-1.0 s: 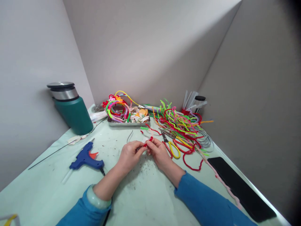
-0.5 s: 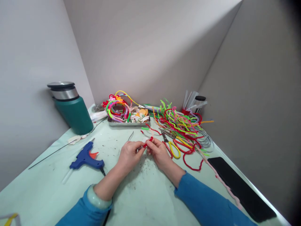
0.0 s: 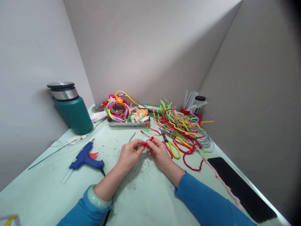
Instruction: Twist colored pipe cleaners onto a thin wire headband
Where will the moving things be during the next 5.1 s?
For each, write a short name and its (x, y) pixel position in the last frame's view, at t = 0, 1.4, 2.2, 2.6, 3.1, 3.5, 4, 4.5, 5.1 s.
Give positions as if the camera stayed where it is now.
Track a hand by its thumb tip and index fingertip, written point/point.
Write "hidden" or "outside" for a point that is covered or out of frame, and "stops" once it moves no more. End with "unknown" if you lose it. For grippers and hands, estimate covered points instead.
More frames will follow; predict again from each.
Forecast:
left hand: (144, 147)/(146, 144) (143, 146)/(144, 146) (145, 145)/(146, 152) (145, 146)/(147, 148) (145, 146)/(148, 150) (144, 147)/(147, 149) (146, 148)/(147, 150) (147, 150)/(148, 152) (145, 149)/(144, 154)

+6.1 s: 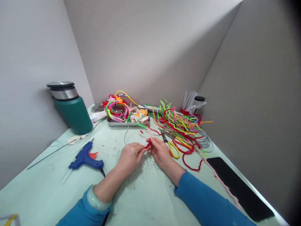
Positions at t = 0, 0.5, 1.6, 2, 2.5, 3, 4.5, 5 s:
thin wire headband partly wrapped in pipe cleaners: (148, 144) (149, 146) (149, 151) (148, 150) (147, 157) (149, 155) stops
red pipe cleaner: (183, 161) (183, 161) (185, 163) (159, 148) (143, 149) (152, 144) (181, 137) hidden
left hand: (145, 149)/(145, 152) (145, 150)/(143, 154) (146, 155)/(145, 158) (145, 154)/(146, 157) (145, 145)/(146, 150) (134, 137)/(139, 140) (145, 156)/(145, 158) (146, 155)/(146, 157)
right hand: (152, 138)/(149, 141) (152, 138)/(149, 142) (200, 169)/(202, 169) (167, 145)/(170, 152) (153, 154)/(152, 157) (167, 142)/(165, 149) (190, 132)/(190, 135) (161, 142)/(161, 142)

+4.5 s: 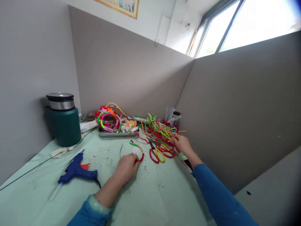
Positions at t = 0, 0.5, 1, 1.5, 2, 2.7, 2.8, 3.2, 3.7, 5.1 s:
lime green pipe cleaner: hidden (151, 138) (130, 143) (125, 145) (126, 143) (125, 143) (128, 142) (140, 153) (144, 150) (134, 176)
left hand: (139, 162)/(138, 163) (139, 161)/(139, 162) (134, 146)/(136, 150) (128, 143)/(129, 143) (132, 144)/(133, 144) (129, 143)/(131, 145) (131, 144)/(133, 146) (141, 153)/(142, 158) (145, 155)/(144, 161) (143, 151)/(142, 155)
right hand: (172, 139)/(172, 141) (153, 147)/(152, 147) (140, 161)/(139, 163) (145, 155)/(144, 158) (144, 155)/(143, 157) (140, 163)/(139, 166) (140, 161)/(139, 164) (144, 152)/(141, 151) (144, 151)/(146, 153) (143, 151)/(145, 155)

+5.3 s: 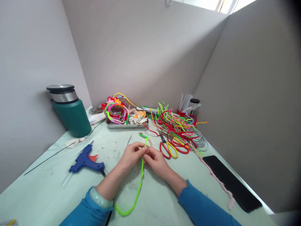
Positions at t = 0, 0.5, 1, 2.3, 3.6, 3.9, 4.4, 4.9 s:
thin wire headband partly wrapped in pipe cleaners: (148, 147) (150, 154) stops
lime green pipe cleaner: (141, 179) (134, 184) (136, 185) (131, 184) (148, 151) (145, 154) (150, 150) (151, 150)
left hand: (149, 147)/(148, 148) (152, 151)/(150, 156) (152, 157)/(153, 160) (151, 152)/(151, 156) (151, 152)/(152, 156) (149, 148)/(150, 155) (150, 150)/(148, 155) (152, 152)/(149, 155)
right hand: (144, 154)/(147, 157) (153, 144)/(152, 144) (156, 143)/(154, 146) (154, 145)/(154, 148) (160, 139)/(158, 140) (152, 145)/(153, 150) stops

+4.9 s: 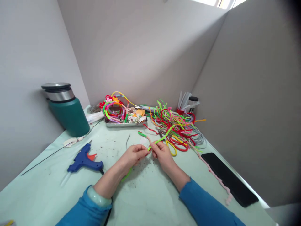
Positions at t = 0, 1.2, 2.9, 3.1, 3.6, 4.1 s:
lime green pipe cleaner: (150, 148) (155, 144) (157, 143) (166, 143) (170, 138) (175, 163)
left hand: (151, 150)/(148, 154) (152, 153)/(151, 157) (150, 149)/(151, 155) (150, 149)/(150, 155) (152, 151)/(153, 159) (146, 151)/(145, 155)
right hand: (151, 143)/(153, 150) (152, 142)/(156, 151) (160, 138)/(162, 146) (152, 142)/(151, 147) (159, 137)/(158, 142) (174, 131)/(172, 138)

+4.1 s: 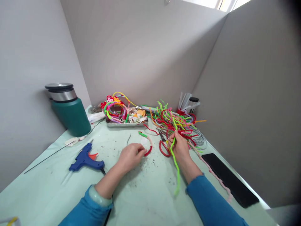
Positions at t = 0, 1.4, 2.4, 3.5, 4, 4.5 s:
thin wire headband partly wrapped in pipe cleaners: (149, 152) (145, 137) (146, 138) (148, 144) stops
lime green pipe cleaner: (176, 163) (170, 185) (165, 187) (169, 180) (164, 172) (145, 138)
left hand: (146, 151)/(145, 155) (143, 141)/(143, 145) (144, 142)/(144, 147) (144, 148)/(144, 154) (145, 146)/(144, 146) (145, 147)/(146, 148)
right hand: (175, 131)/(173, 138) (145, 147)/(143, 151) (146, 147)/(145, 153) (147, 145)/(147, 147) (150, 142)/(146, 141) (148, 147)/(145, 143)

